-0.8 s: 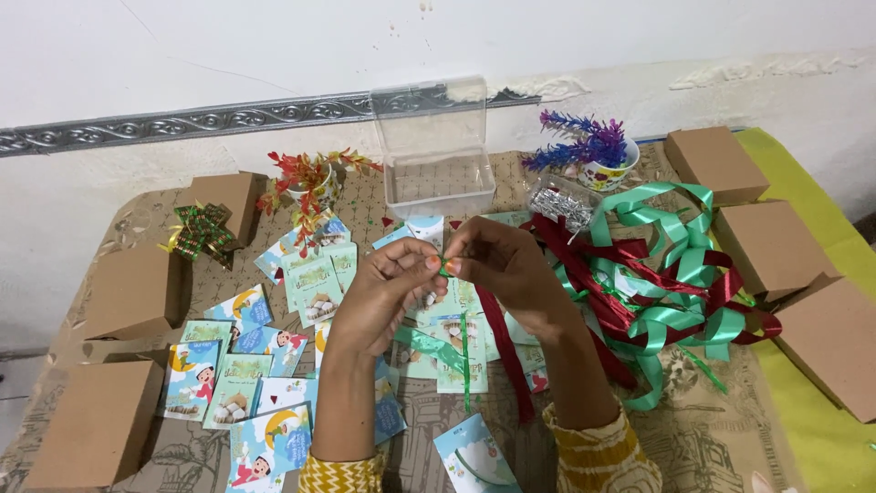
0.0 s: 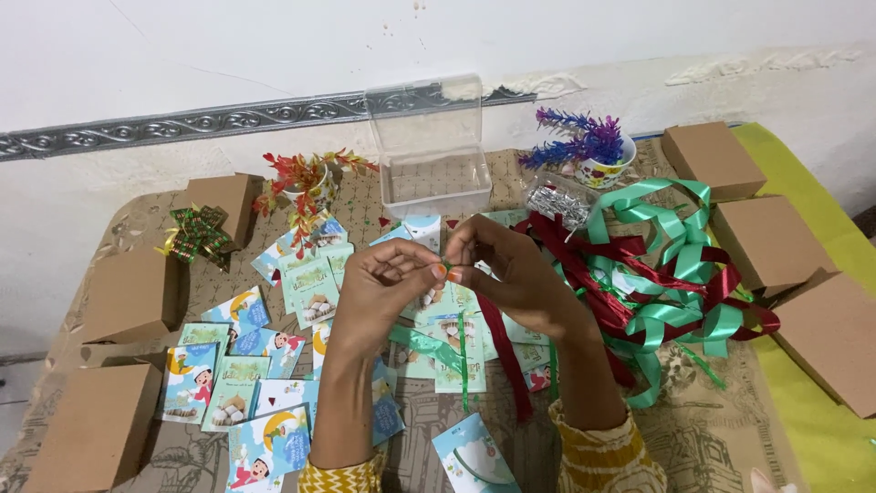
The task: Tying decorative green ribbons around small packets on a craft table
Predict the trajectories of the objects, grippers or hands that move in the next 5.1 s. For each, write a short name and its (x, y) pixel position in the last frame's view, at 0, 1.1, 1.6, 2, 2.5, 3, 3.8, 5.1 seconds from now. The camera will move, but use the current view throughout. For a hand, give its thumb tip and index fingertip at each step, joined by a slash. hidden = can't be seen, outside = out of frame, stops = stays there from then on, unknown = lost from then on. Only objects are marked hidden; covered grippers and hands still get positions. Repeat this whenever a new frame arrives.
small shiny green ribbon: (448, 267) (444, 260) (444, 255) (443, 254) (441, 256) (446, 251) (450, 251) (436, 251)
left hand: (442, 269)/(438, 263) (430, 258)/(430, 251) (430, 254)/(433, 248) (435, 254)/(434, 248) (433, 255)/(434, 249) (434, 256)/(432, 250) (435, 254)/(435, 251) (447, 254)/(427, 251)
right hand: (450, 269)/(450, 266) (452, 254)/(441, 257) (452, 250)/(438, 246) (453, 248)/(440, 247) (454, 245)/(436, 247) (453, 252)/(448, 239) (461, 252)/(475, 231) (458, 266)/(463, 243)

